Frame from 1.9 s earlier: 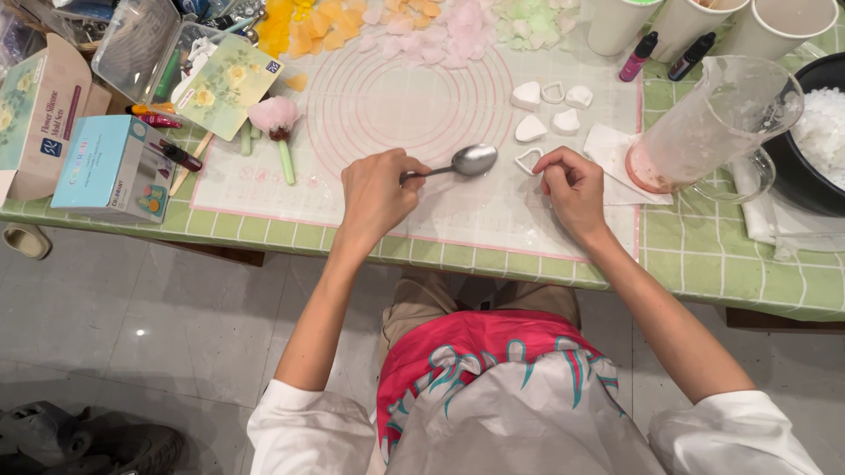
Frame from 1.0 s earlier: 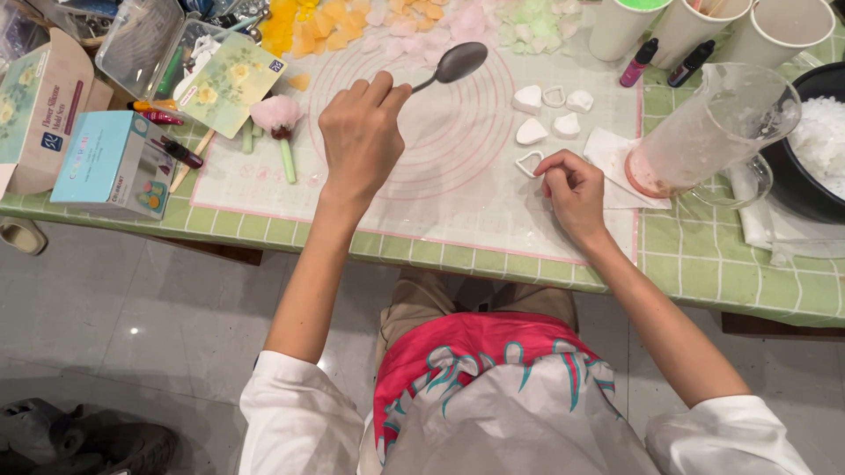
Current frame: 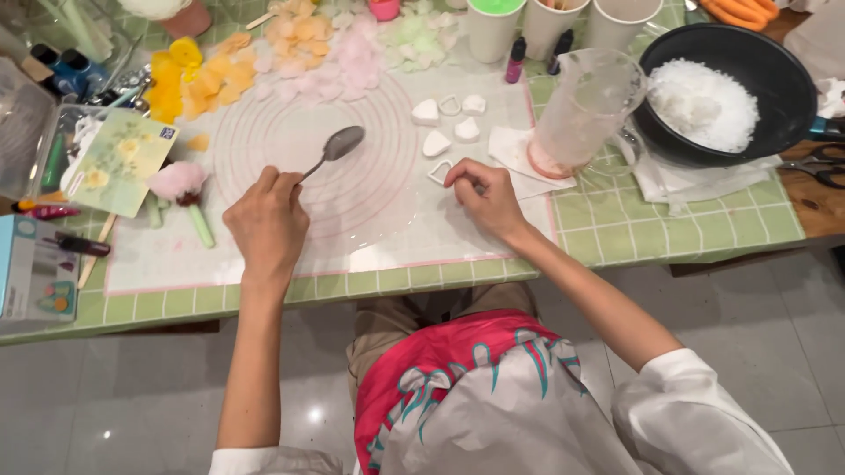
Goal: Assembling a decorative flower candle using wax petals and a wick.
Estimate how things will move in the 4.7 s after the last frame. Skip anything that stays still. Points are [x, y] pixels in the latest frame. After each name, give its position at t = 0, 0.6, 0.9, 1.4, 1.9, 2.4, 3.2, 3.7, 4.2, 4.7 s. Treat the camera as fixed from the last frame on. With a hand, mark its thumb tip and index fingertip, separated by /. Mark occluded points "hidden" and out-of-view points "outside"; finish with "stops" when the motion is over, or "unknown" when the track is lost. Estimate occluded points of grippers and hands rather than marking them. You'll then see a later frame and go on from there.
metal spoon: [323, 158] [314, 114] [349, 154] [339, 136] [374, 141] [409, 161] [707, 189] [696, 186] [612, 202] [612, 202]
black pan of white wax flakes: [726, 95] [726, 95] [726, 95] [723, 108] [727, 96] [754, 87] stops
clear plastic pitcher: [585, 115] [585, 115] [585, 115] [585, 115] [585, 115] [585, 115] [585, 115] [585, 115] [585, 115] [602, 115]
left hand: [294, 188]/[300, 179] [295, 162]/[294, 154] [308, 175]/[310, 169] [311, 173]/[304, 160] [338, 173]/[333, 161] [372, 186]/[366, 174] [606, 211]/[607, 199] [598, 212]/[601, 198] [560, 204]/[561, 193] [551, 209]/[546, 186]
right hand: [463, 183]/[453, 185] [683, 181]/[662, 182] [828, 163]/[836, 142] outside [836, 191]/outside [768, 156]/[758, 148] outside/[810, 146] [739, 153]/[721, 145] [650, 149]/[641, 148] [659, 124]/[648, 148]

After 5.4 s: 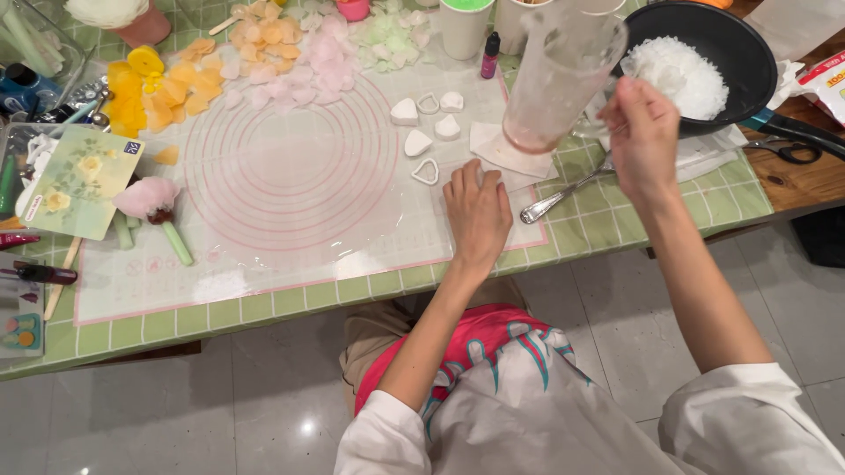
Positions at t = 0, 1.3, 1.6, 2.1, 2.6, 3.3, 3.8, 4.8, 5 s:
clear plastic pitcher: [560, 79] [639, 52] [648, 50] [652, 54] [751, 45] [755, 86] [742, 80] [737, 58] [740, 61]
white paper tissue: [508, 154] [536, 99] [537, 128] [555, 145] [675, 272] [665, 254] [613, 179] [545, 136] [551, 140]
left hand: [503, 188]/[499, 172] [508, 88]/[511, 61] [503, 143]/[505, 136] [518, 113]/[519, 106] [648, 281]/[635, 233] [674, 283]/[687, 277] [611, 172]/[594, 157] [510, 138]/[520, 122] [514, 139]/[526, 124]
right hand: [631, 80]/[621, 106] [736, 81]/[711, 113] [734, 71]/[708, 110] [733, 68]/[712, 102] outside/[844, 104] outside outside/[831, 126] [821, 79]/[788, 115] [826, 79]/[791, 116]

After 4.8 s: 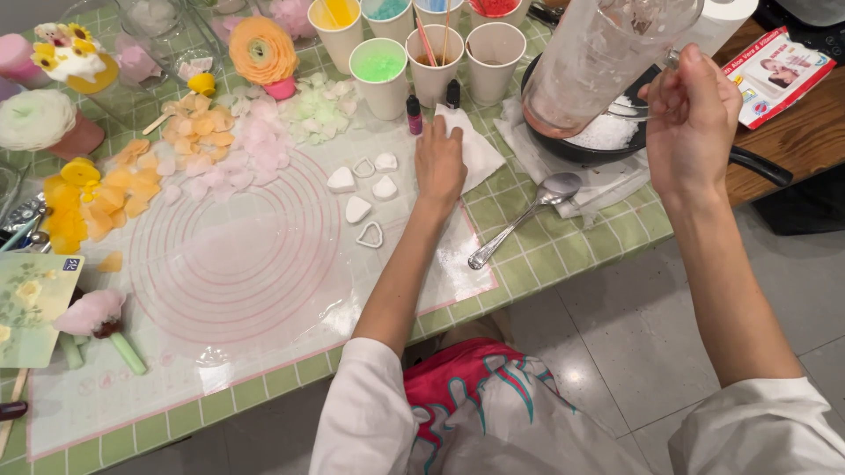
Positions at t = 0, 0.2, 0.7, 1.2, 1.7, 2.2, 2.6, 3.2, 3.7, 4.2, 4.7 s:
clear plastic pitcher: [601, 59] [604, 61] [614, 64] [602, 62] [572, 74] [482, 101] [452, 129] [445, 103] [434, 105] [427, 105] [430, 94]
white paper tissue: [474, 149] [481, 151] [498, 145] [492, 148] [457, 168] [442, 169] [445, 177] stops
left hand: [450, 154]/[455, 137] [454, 153]/[462, 137] [502, 145]/[504, 120] [479, 149]/[488, 137] [431, 173]/[435, 168] [434, 185]/[428, 170] [406, 190]/[406, 185] [431, 212]/[427, 193] [432, 207]/[431, 185] [436, 212]/[433, 200] [427, 163]/[426, 142]
right hand: [696, 53]/[679, 89] [700, 52]/[682, 90] [709, 57]/[688, 94] [700, 53]/[682, 92] [667, 58]/[651, 100] [553, 102]/[548, 125] [507, 124]/[503, 143] [496, 103]/[491, 124] [481, 103]/[476, 125] [467, 113]/[463, 134] [516, 92]/[526, 81]

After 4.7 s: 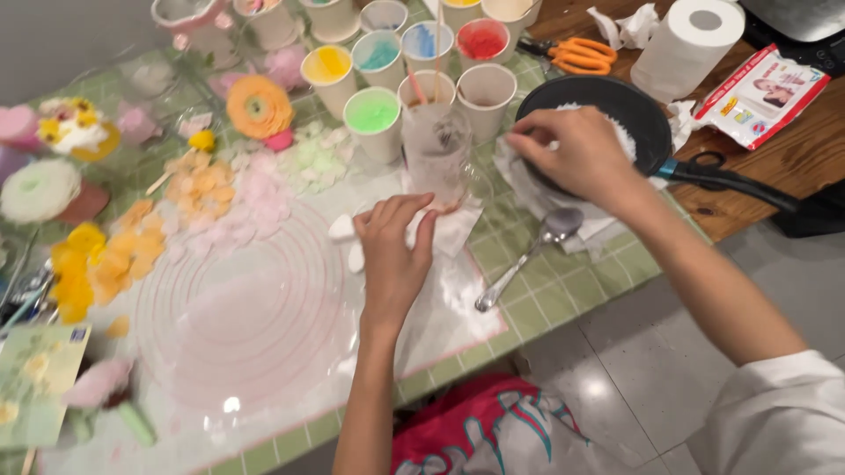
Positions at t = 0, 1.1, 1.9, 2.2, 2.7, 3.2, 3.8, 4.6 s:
left hand: [435, 217]/[432, 198] outside outside outside outside outside outside [319, 212]/[318, 200]
right hand: [513, 142]/[521, 130] outside outside outside outside outside outside outside

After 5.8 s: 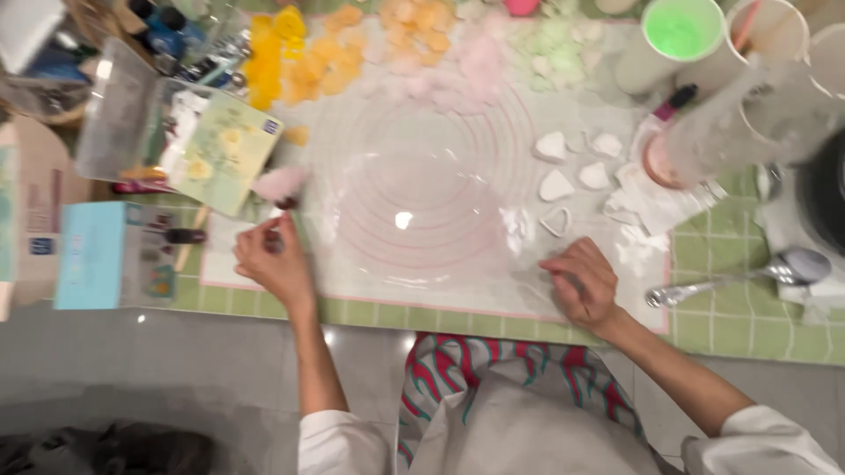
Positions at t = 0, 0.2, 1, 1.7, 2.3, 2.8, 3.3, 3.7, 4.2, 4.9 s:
pink wax flower: [280, 183] [280, 183] [517, 142] [640, 170] [649, 151] [644, 159] [641, 164] [640, 167] [638, 165] [632, 160]
green card with yellow flower print: [223, 152] [223, 152] [223, 152] [223, 152] [223, 152] [258, 133] [146, 97] [141, 84] [114, 100] [120, 87]
left hand: [290, 217]/[284, 223] [305, 212]/[295, 218] [512, 182]/[499, 172] [582, 181]/[579, 159] [307, 187]/[265, 178] [226, 161]/[213, 153] [114, 128]/[106, 130] [111, 121]/[86, 100] [79, 131]/[56, 110] [101, 121]/[49, 86]
right hand: [556, 272]/[551, 263] [558, 272]/[551, 265] [606, 222]/[603, 193] [603, 180]/[622, 141] [603, 167]/[615, 147] [598, 175]/[609, 162] [597, 179]/[610, 167] [599, 182]/[612, 164] [596, 182]/[612, 163] [590, 179]/[609, 159]

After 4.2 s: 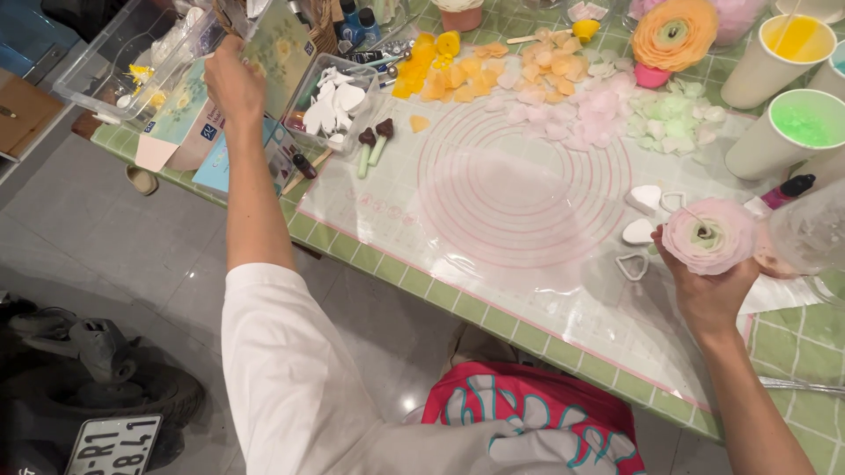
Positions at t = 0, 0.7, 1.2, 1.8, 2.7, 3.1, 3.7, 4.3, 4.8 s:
pink wax flower: [709, 235] [704, 229] [712, 215] [709, 222] [708, 224] [712, 220] [733, 211] [769, 203] [769, 210]
green card with yellow flower print: [280, 55] [289, 47] [302, 53] [293, 60] [338, 57] [363, 97] [365, 96] [312, 53] [298, 52]
left hand: [247, 66]/[240, 45] [265, 64]/[247, 26] [273, 70]/[258, 35] [262, 73]/[244, 68] [314, 83]/[303, 77] [374, 141]/[342, 105] [360, 146]/[353, 97] [281, 83]/[288, 53] [292, 90]/[263, 63]
right hand: [660, 239]/[681, 226] [654, 235]/[680, 222] [665, 226]/[682, 209] [665, 232]/[686, 213] [664, 237]/[684, 217] [665, 234]/[691, 212] [683, 220]/[704, 206] [710, 209]/[724, 206] [711, 214]/[721, 212]

